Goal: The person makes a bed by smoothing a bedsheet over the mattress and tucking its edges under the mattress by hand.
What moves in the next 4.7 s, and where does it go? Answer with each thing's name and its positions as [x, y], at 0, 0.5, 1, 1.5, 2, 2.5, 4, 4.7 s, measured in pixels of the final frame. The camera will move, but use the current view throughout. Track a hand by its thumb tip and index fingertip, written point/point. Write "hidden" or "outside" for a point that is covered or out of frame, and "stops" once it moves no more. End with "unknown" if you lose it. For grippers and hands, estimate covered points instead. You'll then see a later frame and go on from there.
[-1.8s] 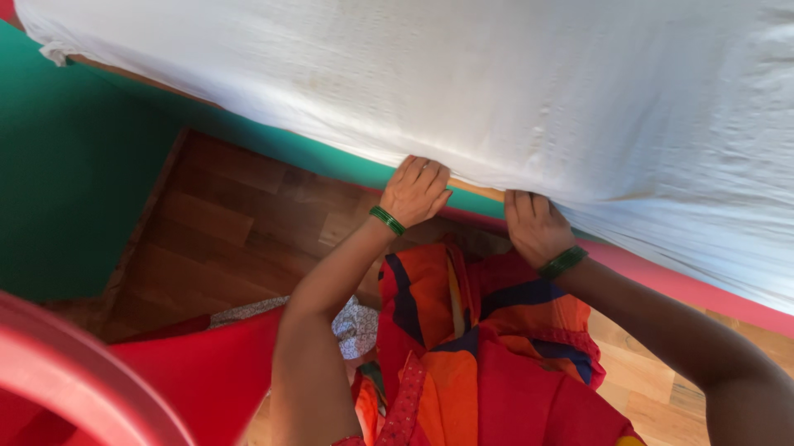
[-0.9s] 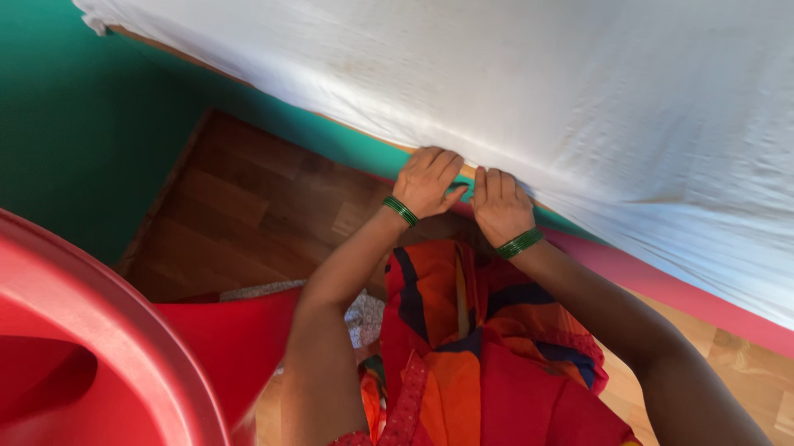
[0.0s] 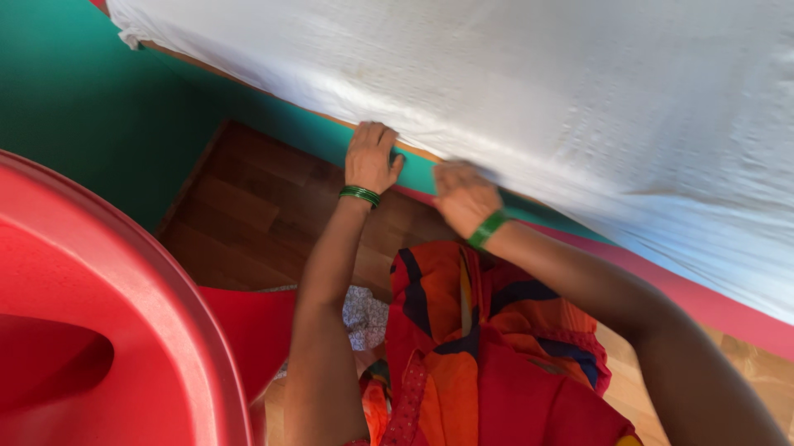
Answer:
white bedsheet: [509, 81] [491, 72] [516, 73] [507, 84] [520, 97] [531, 95] [541, 105] [553, 73]
left hand: [398, 157]/[396, 134] [399, 158]/[396, 133] [394, 155]/[389, 130] [377, 153]/[376, 126] [418, 166]/[413, 148] [468, 191]/[473, 168] [576, 232]/[587, 217] [620, 251]/[632, 235]
right hand: [438, 201]/[442, 166] [416, 160]/[415, 137] [425, 174]/[419, 147] [474, 209]/[477, 175] [476, 208]/[477, 172] [530, 226]/[539, 190] [583, 258]/[598, 225] [635, 260]/[652, 240]

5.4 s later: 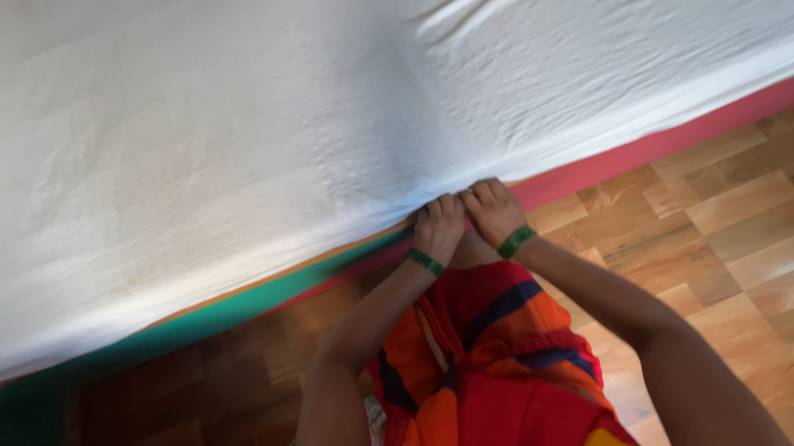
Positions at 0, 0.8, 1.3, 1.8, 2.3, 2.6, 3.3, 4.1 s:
white bedsheet: [323, 124] [363, 91] [351, 102] [355, 105] [347, 120] [350, 141] [330, 149] [290, 105]
left hand: [449, 206]/[446, 203] [461, 203]/[460, 188] [465, 200]/[462, 194] [499, 185]/[502, 167] [501, 184]/[502, 172] [485, 201]/[487, 169] [428, 214]/[439, 155] [435, 215]/[450, 179]
right hand: [472, 209]/[462, 192] [519, 193]/[511, 175] [505, 191]/[505, 173] [521, 188]/[517, 175] [516, 176]/[517, 172] [523, 190]/[520, 172] unknown

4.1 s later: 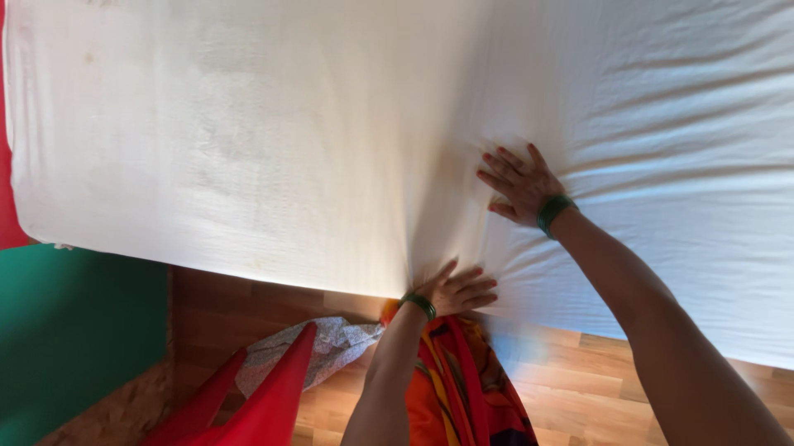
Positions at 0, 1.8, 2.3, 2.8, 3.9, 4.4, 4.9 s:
white bedsheet: [409, 149] [338, 6] outside outside outside outside outside
left hand: [470, 303]/[496, 292] [311, 14]/[261, 10] [316, 31]/[266, 27] [326, 40]/[281, 43] [323, 30]/[271, 22] [324, 44]/[280, 46] [325, 40]/[281, 43]
right hand: [492, 207]/[481, 171] [486, 176]/[469, 147] unknown

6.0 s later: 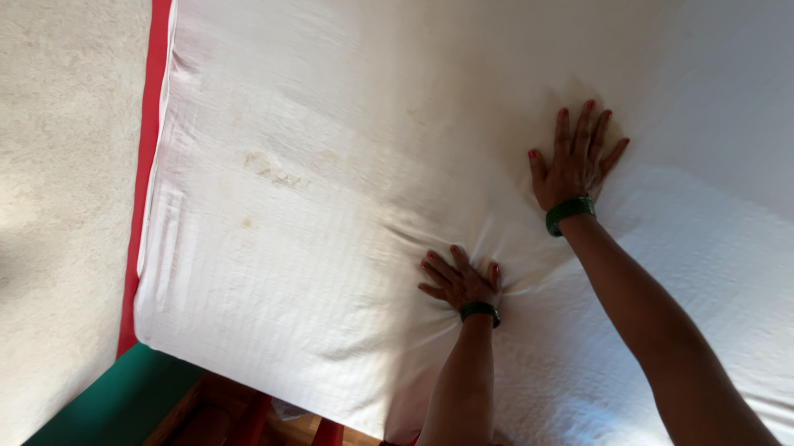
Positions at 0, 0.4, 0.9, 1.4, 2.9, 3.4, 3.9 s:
white bedsheet: [471, 198] [471, 217] [466, 203] [463, 183] [416, 255] [419, 259] [428, 266]
left hand: [496, 267]/[451, 247] [491, 268]/[446, 249] [494, 292]/[456, 237] [437, 40]/outside [430, 285]/[454, 250] stops

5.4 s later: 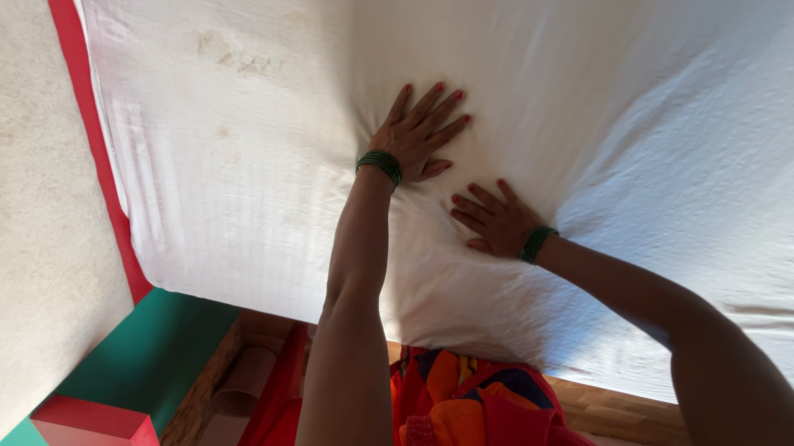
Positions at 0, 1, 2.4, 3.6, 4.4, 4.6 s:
white bedsheet: [440, 161] [443, 154] [403, 178] [388, 188] [401, 191] [402, 188]
left hand: [453, 164]/[469, 115] [451, 166]/[471, 113] [362, 126]/[346, 67] [235, 201]/[191, 193] [459, 218]/[447, 176] [457, 218]/[446, 174]
right hand: [468, 245]/[454, 211] [509, 110]/[532, 56] [526, 112]/[540, 61] [535, 113]/[545, 78] [530, 114]/[541, 91] [520, 110]/[539, 91]

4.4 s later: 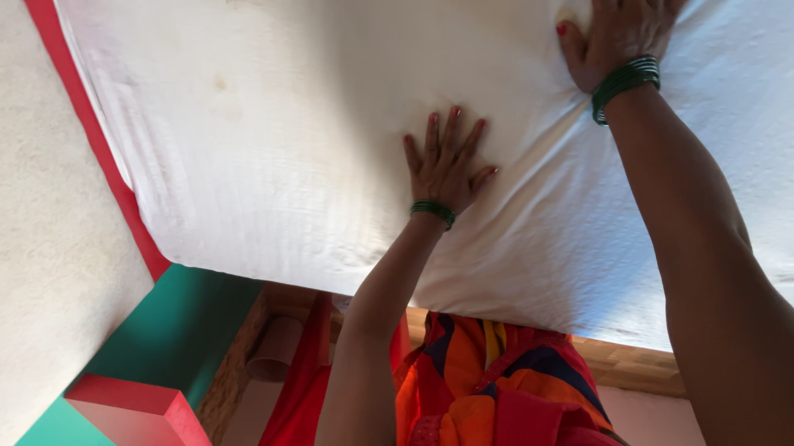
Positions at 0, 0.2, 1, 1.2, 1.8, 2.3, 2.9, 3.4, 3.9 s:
white bedsheet: [428, 142] [430, 139] [468, 193] [473, 194] [482, 190] [479, 183] [488, 188] [493, 184] [505, 201]
left hand: [496, 169]/[482, 120] [494, 170]/[480, 119] [488, 162]/[475, 111] [486, 162]/[474, 110] [487, 156]/[474, 109] [484, 158]/[471, 108] stops

